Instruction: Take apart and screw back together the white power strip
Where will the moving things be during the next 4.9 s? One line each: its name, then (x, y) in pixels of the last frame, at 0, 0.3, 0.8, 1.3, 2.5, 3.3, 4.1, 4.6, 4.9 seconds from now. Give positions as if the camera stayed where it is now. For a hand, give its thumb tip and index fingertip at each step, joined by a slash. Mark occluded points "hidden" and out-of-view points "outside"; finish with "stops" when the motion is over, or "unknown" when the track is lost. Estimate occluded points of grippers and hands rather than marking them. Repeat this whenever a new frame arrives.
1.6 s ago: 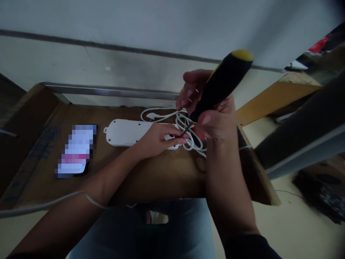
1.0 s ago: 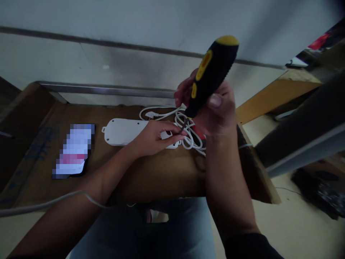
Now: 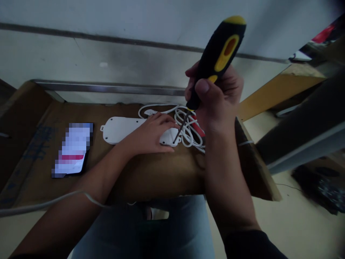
black and yellow screwdriver: (211, 69) (218, 65) (218, 63) (214, 66) (212, 72) (208, 73) (207, 76) (216, 74) (221, 72)
left hand: (174, 150)/(179, 129) (172, 148)/(179, 128) (172, 148)/(177, 128) (169, 148)/(174, 126) (186, 142)/(175, 137) (187, 141)/(172, 136) (186, 135)/(177, 131) (169, 134)/(176, 130) (168, 145)/(176, 127)
right hand: (192, 82)/(197, 76) (198, 75)/(196, 74) (197, 75)/(196, 73) (180, 84)/(199, 86) (184, 113)/(192, 79) (177, 111)/(202, 84) (172, 91)/(188, 97) (190, 87)/(199, 102) (195, 86)/(202, 100)

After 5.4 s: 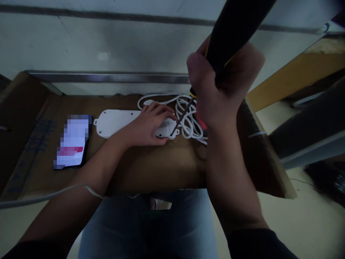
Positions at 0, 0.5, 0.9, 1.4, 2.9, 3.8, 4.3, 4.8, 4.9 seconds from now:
black and yellow screwdriver: (229, 37) (233, 37) (252, 29) hidden (222, 23) (199, 28) (203, 24) (203, 20) (205, 15)
small metal screw: hidden hidden (171, 134) (170, 144) hidden hidden hidden (170, 157) (170, 157)
left hand: (167, 139)/(175, 121) (166, 139)/(174, 123) (171, 139)/(170, 133) (169, 142)/(168, 144) (179, 156)/(174, 154) (174, 112)/(171, 110) (179, 99)/(181, 101) (178, 98)/(178, 99) (179, 97)/(176, 98)
right hand: (191, 56)/(202, 76) (199, 53)/(203, 74) (224, 36)/(227, 61) unknown

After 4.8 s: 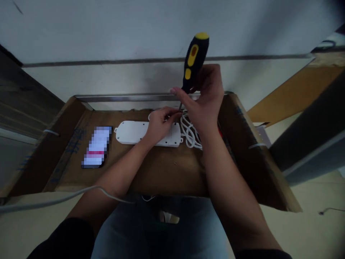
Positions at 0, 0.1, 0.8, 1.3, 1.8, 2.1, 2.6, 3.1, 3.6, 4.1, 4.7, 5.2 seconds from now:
black and yellow screwdriver: (193, 65) (194, 62) (193, 63) (193, 58) (185, 61) (185, 61) (187, 62) (193, 58) (195, 58) stops
left hand: (181, 113)/(181, 113) (182, 112)/(180, 113) (183, 113)/(180, 113) (180, 114)/(181, 111) (179, 114)/(178, 113) (179, 114)/(181, 113) (180, 116)/(179, 115) (181, 115)/(180, 114) (171, 119)/(181, 115) (169, 118)/(180, 113) (169, 117)/(180, 113) (182, 118)/(180, 118)
right hand: (172, 90)/(190, 79) (173, 88)/(191, 80) (172, 91)/(182, 74) (170, 94)/(184, 76) (173, 92)/(184, 94) (175, 93)/(180, 94) (176, 97)/(174, 93) (175, 86)/(187, 84) (181, 84)/(184, 82) (183, 84)/(185, 81) (183, 85)/(185, 82) (178, 88)/(181, 83)

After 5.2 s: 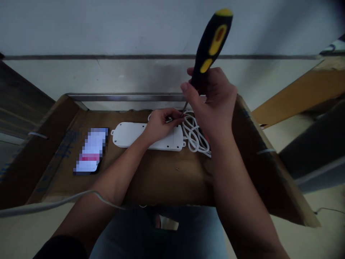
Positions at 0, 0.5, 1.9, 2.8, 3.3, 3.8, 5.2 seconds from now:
black and yellow screwdriver: (209, 52) (204, 50) (195, 52) (234, 50) (199, 62) (183, 72) (175, 76)
left hand: (185, 120)/(182, 121) (184, 118)/(184, 118) (184, 116)/(178, 118) (169, 152)/(173, 120) (170, 149)/(171, 122) unknown
right hand: (184, 88)/(187, 82) (189, 88)/(187, 73) (182, 85)/(183, 82) (204, 76)/(204, 90) (177, 89)/(180, 100) (165, 103)/(166, 106) (161, 114)/(165, 99)

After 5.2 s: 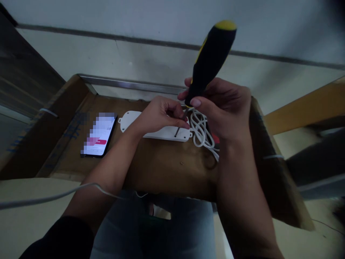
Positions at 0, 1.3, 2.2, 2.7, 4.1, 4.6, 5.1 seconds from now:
black and yellow screwdriver: (208, 65) (213, 64) (217, 64) (212, 63) (214, 64) (211, 61) (211, 64)
left hand: (195, 128)/(178, 123) (192, 128)/(184, 122) (194, 128)/(183, 123) (193, 127)/(181, 120) (185, 134)/(180, 130) (186, 134)/(183, 132) (174, 142)/(181, 120)
right hand: (184, 104)/(190, 89) (180, 110)/(194, 100) (178, 110)/(194, 99) (179, 115)/(192, 98) (183, 115)/(183, 95) (181, 107)/(183, 95) (184, 95)/(187, 103)

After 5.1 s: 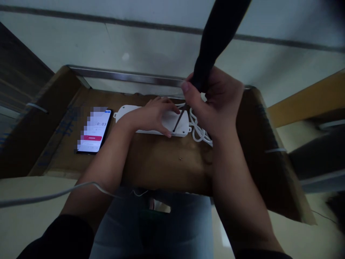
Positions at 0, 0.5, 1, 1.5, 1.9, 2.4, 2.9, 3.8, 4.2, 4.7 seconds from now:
black and yellow screwdriver: (212, 45) (212, 47) (216, 49) (254, 47) (273, 48) (256, 30) (235, 34) (209, 29) (208, 25) (211, 31)
small metal screw: hidden hidden hidden (178, 128) (173, 143) hidden hidden (173, 155) stops
left hand: (172, 137)/(179, 114) (169, 137)/(178, 113) (169, 136)/(178, 113) (178, 134)/(178, 129) (169, 140)/(171, 144) (172, 146)/(171, 153) (174, 154)/(173, 156) (182, 100)/(186, 99) (181, 99)/(184, 98) (184, 99)/(181, 101)
right hand: (181, 83)/(185, 93) (183, 82)/(186, 90) (188, 80)/(188, 88) (229, 62)/(219, 72) (259, 48)/(241, 66) (216, 58)/(207, 68) (197, 68)/(196, 74) (186, 73)/(193, 64) (184, 74)/(194, 61) (181, 77)/(179, 82)

